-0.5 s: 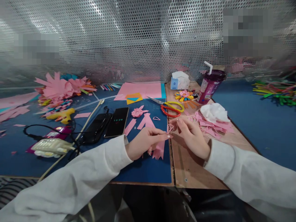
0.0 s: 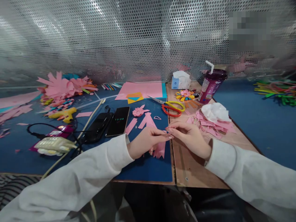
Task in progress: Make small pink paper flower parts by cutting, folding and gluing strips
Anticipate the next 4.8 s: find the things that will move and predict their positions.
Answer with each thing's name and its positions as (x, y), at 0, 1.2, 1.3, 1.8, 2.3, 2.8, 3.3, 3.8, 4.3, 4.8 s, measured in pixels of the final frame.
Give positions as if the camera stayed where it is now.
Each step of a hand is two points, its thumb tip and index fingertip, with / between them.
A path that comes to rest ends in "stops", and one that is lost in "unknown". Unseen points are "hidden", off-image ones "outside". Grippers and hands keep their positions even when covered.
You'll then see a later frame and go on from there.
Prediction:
small pink paper loop: (168, 132) (161, 123) stops
thin pink paper strip: hidden (145, 145) (145, 145) (145, 152) (155, 127) (163, 120) (158, 138) (160, 139) (160, 142) (162, 133)
left hand: (171, 137)/(174, 139) (149, 120)/(145, 124) (148, 116)/(145, 120) (147, 113)/(144, 117) (157, 123)/(155, 129) (156, 129)/(155, 132) (159, 140)/(154, 142) (159, 142)/(157, 142) (158, 144)/(159, 145) (157, 138)/(158, 136)
right hand: (168, 129)/(167, 132) (164, 119)/(162, 116) (157, 132)/(152, 131) (145, 151)/(151, 152) (158, 120)/(157, 120) (164, 117)/(159, 116) (166, 137)/(166, 138) (168, 141)/(169, 140) (169, 143)/(168, 143) (163, 134)/(167, 135)

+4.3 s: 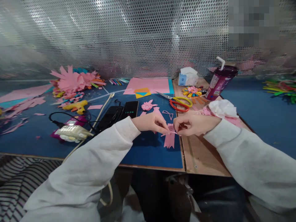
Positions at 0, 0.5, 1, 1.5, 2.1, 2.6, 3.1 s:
thin pink paper strip: (170, 133) (172, 124) (170, 115) stops
left hand: (169, 134)/(168, 135) (167, 129)/(168, 127) (169, 117)/(168, 116) (172, 118)/(169, 118) (173, 119)/(169, 118) (170, 116)/(168, 115) (170, 115)/(168, 108)
right hand: (178, 134)/(178, 134) (174, 125)/(177, 126) (171, 114)/(172, 118) (173, 113)/(174, 117) (173, 114)/(174, 117) (172, 114)/(173, 118) (170, 117)/(170, 121)

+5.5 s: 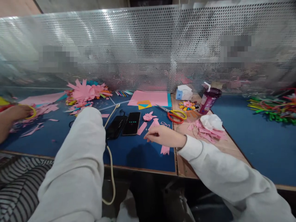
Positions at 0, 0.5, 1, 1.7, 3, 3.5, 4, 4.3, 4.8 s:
thin pink paper strip: (146, 131) (148, 131) (148, 130) hidden (150, 110) (153, 114) stops
yellow hot glue gun: hidden hidden (114, 87) (172, 98) (170, 124) (168, 128) stops
right hand: (148, 137)/(144, 142) (152, 137)/(147, 140) (152, 131)/(148, 132) (171, 104)/(168, 104) (164, 129)/(162, 129) (162, 131)/(161, 136) (162, 131)/(161, 137) stops

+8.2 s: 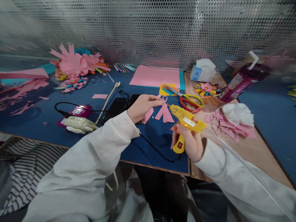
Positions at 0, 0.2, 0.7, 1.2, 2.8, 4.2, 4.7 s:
thin pink paper strip: (165, 100) (165, 100) (165, 100) (164, 99) (139, 63) (170, 102) (177, 119)
yellow hot glue gun: (186, 120) (186, 120) (185, 121) (184, 121) (184, 68) (87, 91) (87, 91)
left hand: (165, 102)/(165, 103) (165, 102)/(165, 103) (165, 102)/(165, 103) (165, 100)/(164, 101) (140, 73)/(142, 74) (168, 106)/(168, 107) (176, 122)/(175, 121)
right hand: (177, 124)/(172, 130) (177, 124)/(172, 131) (177, 125)/(172, 130) (176, 124)/(172, 131) (177, 63)/(168, 71) (170, 95)/(167, 98) (179, 119)/(176, 121)

